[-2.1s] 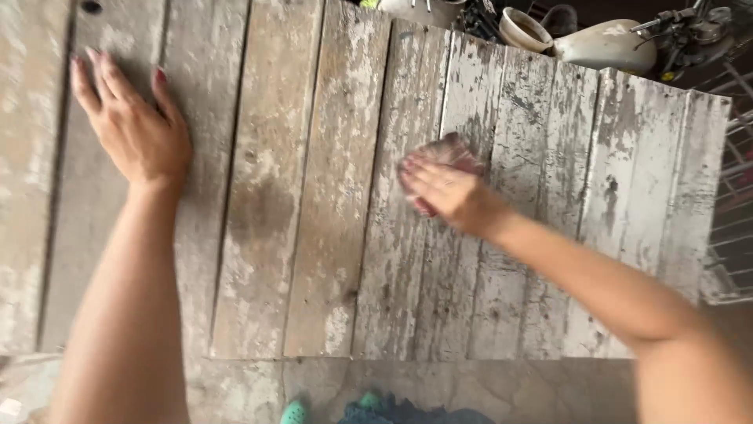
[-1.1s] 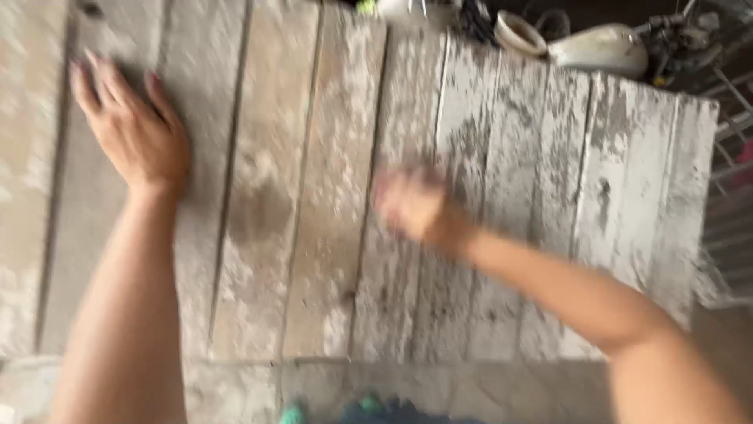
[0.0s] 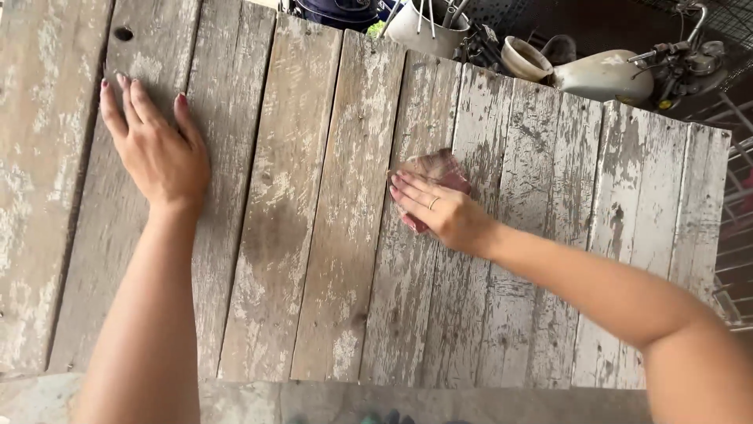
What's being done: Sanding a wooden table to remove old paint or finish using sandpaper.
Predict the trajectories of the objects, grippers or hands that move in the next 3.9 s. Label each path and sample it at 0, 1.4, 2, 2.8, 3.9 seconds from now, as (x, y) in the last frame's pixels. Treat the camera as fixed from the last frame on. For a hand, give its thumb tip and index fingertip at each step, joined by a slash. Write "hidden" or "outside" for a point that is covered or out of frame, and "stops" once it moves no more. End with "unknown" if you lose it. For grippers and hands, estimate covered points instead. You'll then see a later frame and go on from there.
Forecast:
reddish folded sandpaper: (431, 184) (426, 100) (418, 157) (405, 128) (403, 173)
left hand: (175, 94)/(132, 78) (163, 94)/(132, 78) (157, 99)/(134, 77) (163, 108)/(135, 75) (164, 100)/(137, 70)
right hand: (402, 197)/(406, 193) (398, 114)/(417, 109) (399, 136)/(410, 156) (395, 117)/(399, 147) (381, 157)/(386, 180)

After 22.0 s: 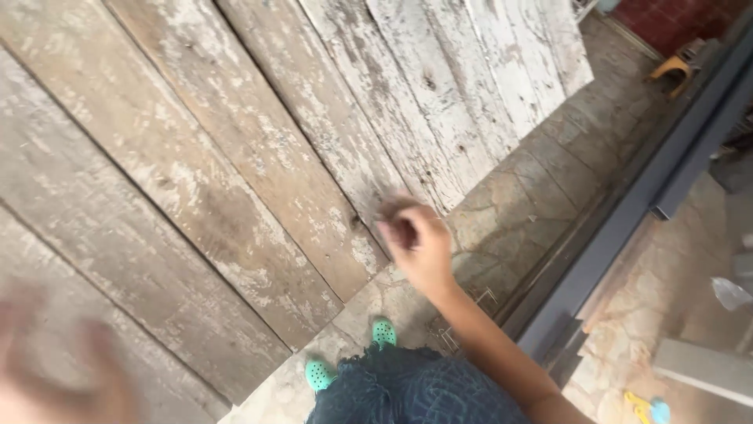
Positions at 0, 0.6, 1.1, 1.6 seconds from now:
reddish folded sandpaper: (400, 221) (400, 263) (406, 162) (333, 99)
right hand: (378, 219)/(379, 217) (403, 266)/(400, 237) (409, 187)/(395, 149) (324, 115)/(289, 102)

